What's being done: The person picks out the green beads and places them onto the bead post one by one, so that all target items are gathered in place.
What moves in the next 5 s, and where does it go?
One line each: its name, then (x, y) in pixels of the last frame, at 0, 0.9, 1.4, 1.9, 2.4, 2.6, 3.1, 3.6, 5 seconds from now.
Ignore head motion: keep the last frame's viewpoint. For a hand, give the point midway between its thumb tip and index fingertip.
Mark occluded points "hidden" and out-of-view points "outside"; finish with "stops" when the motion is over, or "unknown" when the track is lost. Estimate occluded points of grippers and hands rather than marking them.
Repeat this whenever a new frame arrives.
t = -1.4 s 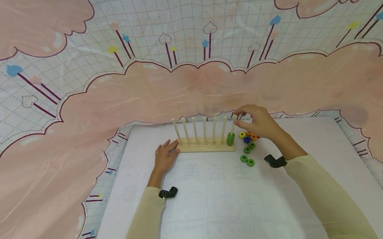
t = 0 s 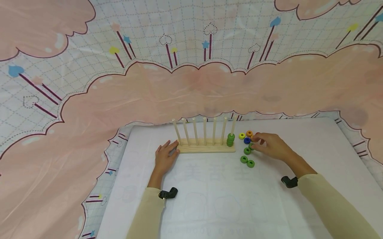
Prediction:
green wooden bead: (252, 146) (252, 146) (253, 146) (253, 146) (252, 143) (251, 142) (247, 137) (245, 131) (235, 117)
right hand: (247, 144) (248, 148) (247, 148) (248, 147) (248, 145) (246, 143) (244, 139) (240, 132) (230, 117)

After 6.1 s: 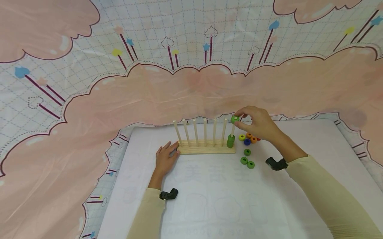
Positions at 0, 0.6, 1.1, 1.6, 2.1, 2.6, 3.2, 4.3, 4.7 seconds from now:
green wooden bead: (235, 119) (235, 119) (232, 134) stops
right hand: (231, 121) (231, 120) (232, 120) (240, 130) (246, 142) (246, 149) (243, 154) (244, 153) (245, 151)

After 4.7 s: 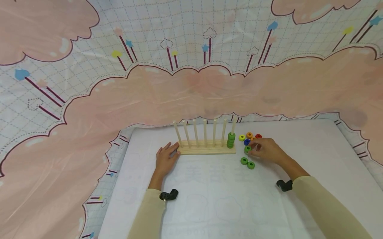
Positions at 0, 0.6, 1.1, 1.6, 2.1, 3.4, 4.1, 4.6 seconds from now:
green wooden bead: (248, 149) (246, 145) (244, 140) (243, 133) (241, 121) (235, 119) (235, 120) (232, 131)
right hand: (245, 151) (242, 146) (241, 142) (239, 135) (239, 123) (232, 121) stops

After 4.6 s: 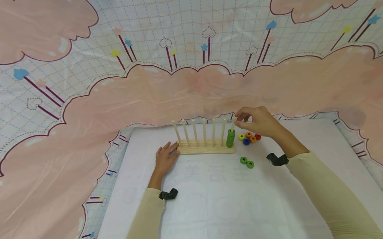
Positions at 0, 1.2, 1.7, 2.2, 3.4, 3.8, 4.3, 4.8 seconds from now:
green wooden bead: (250, 165) (250, 165) (250, 165) (251, 164) (250, 138) (249, 124) (240, 116) (234, 117)
right hand: (232, 121) (244, 152) (245, 163) (246, 165) (246, 140) (245, 126) (236, 118) (230, 119)

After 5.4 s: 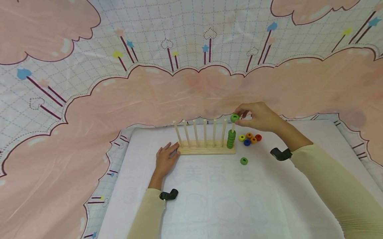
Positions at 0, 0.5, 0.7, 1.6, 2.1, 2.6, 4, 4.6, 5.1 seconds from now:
green wooden bead: (235, 118) (235, 117) (235, 119) (233, 129) stops
green wooden bead: (244, 161) (244, 161) (244, 161) (244, 161) (244, 161) (244, 161) (243, 119) (235, 116) hidden
right hand: (231, 120) (231, 119) (231, 119) (237, 142) (239, 159) (240, 162) (238, 120) (231, 117) unknown

